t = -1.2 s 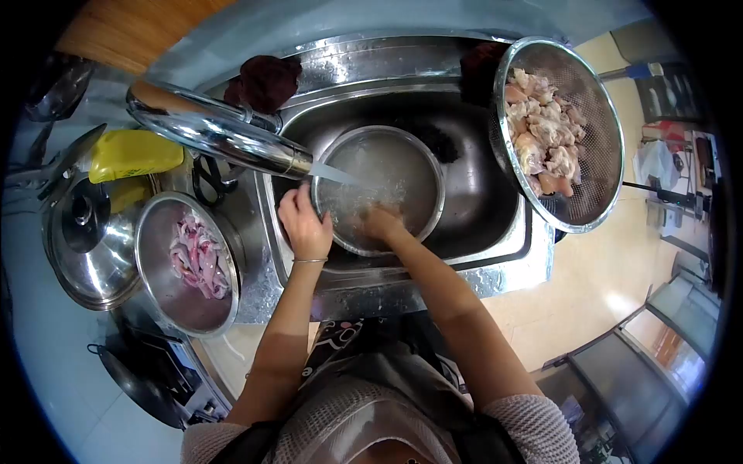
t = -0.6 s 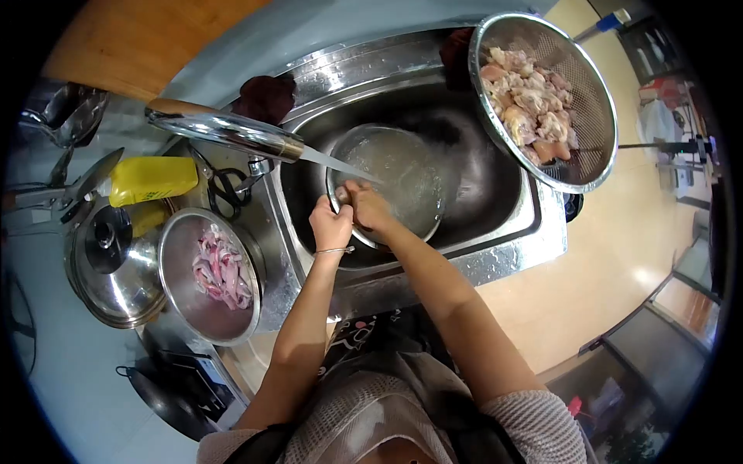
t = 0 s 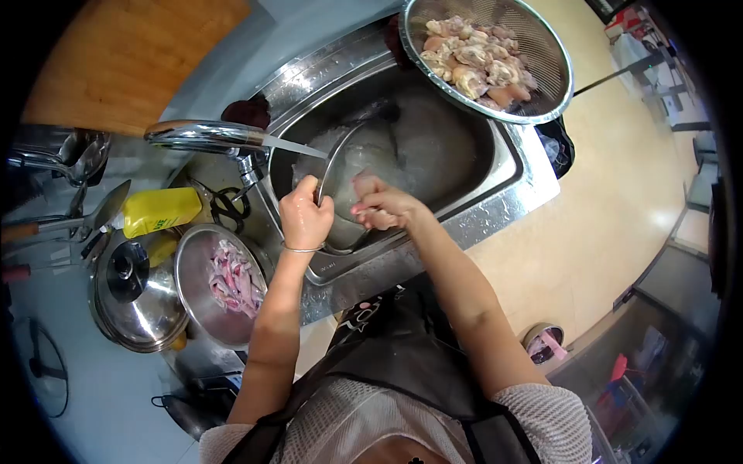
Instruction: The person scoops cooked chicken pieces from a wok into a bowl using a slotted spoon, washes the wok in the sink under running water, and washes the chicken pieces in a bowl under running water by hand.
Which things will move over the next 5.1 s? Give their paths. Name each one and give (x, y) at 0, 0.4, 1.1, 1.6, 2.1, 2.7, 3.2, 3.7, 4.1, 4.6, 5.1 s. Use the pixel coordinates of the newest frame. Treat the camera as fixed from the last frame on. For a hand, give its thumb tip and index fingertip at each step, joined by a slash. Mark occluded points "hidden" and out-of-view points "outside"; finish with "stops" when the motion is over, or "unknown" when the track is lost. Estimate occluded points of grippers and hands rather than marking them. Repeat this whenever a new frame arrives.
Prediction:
small stainless steel bowl: (358, 183) (373, 183) (378, 171) (380, 167) (365, 167) stops
perforated steel colander: (485, 58) (485, 58) (489, 49) (480, 61) (425, 122) (391, 128) (392, 119) (486, 67) (478, 60) (443, 56) (470, 41)
pile of chicken pieces: (477, 61) (477, 61) (476, 60) (479, 70) (437, 125) (384, 158) (369, 160) (369, 160) (371, 163) (371, 165) (373, 169)
small handful of chicken: (368, 193) (501, 115) hidden hidden hidden hidden hidden hidden hidden hidden hidden
left hand: (321, 196)/(314, 198) (345, 234)/(341, 242) (341, 203)/(339, 208) (346, 203)/(342, 201) (436, 191)/(440, 193) (425, 205)/(428, 209) (441, 207)/(441, 209) (363, 177)/(363, 174) (382, 188)/(361, 146) (348, 166)/(322, 163) (360, 166)/(327, 162)
right hand: (359, 208)/(354, 190) (479, 142)/(477, 101) (554, 78)/(590, 73) (541, 109)/(539, 105) (480, 138)/(469, 72) (335, 175)/(297, 123) (346, 137)/(330, 74) (558, 117)/(561, 110) (542, 97)/(548, 96) (420, 159)/(418, 130) (501, 106)/(496, 102)

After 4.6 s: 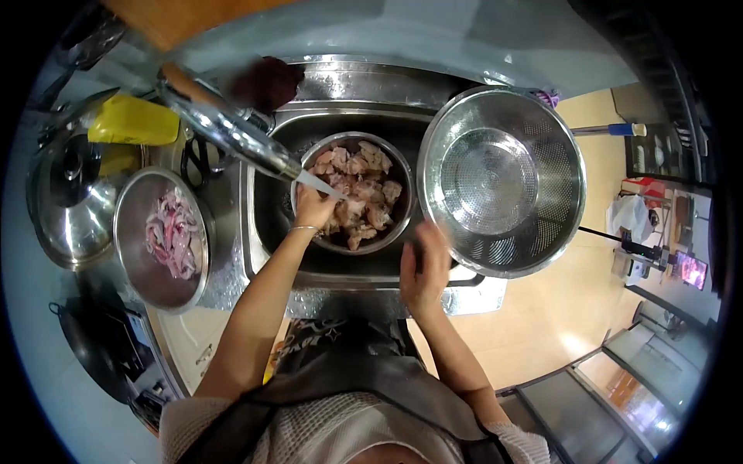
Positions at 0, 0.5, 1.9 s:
perforated steel colander: (502, 181) (525, 166) (526, 173)
left hand: (338, 188)/(316, 168) (348, 193)/(320, 167) (342, 162)/(325, 169)
right hand: (416, 248)/(434, 230) (507, 239)/(506, 234) (370, 171)/(377, 174)

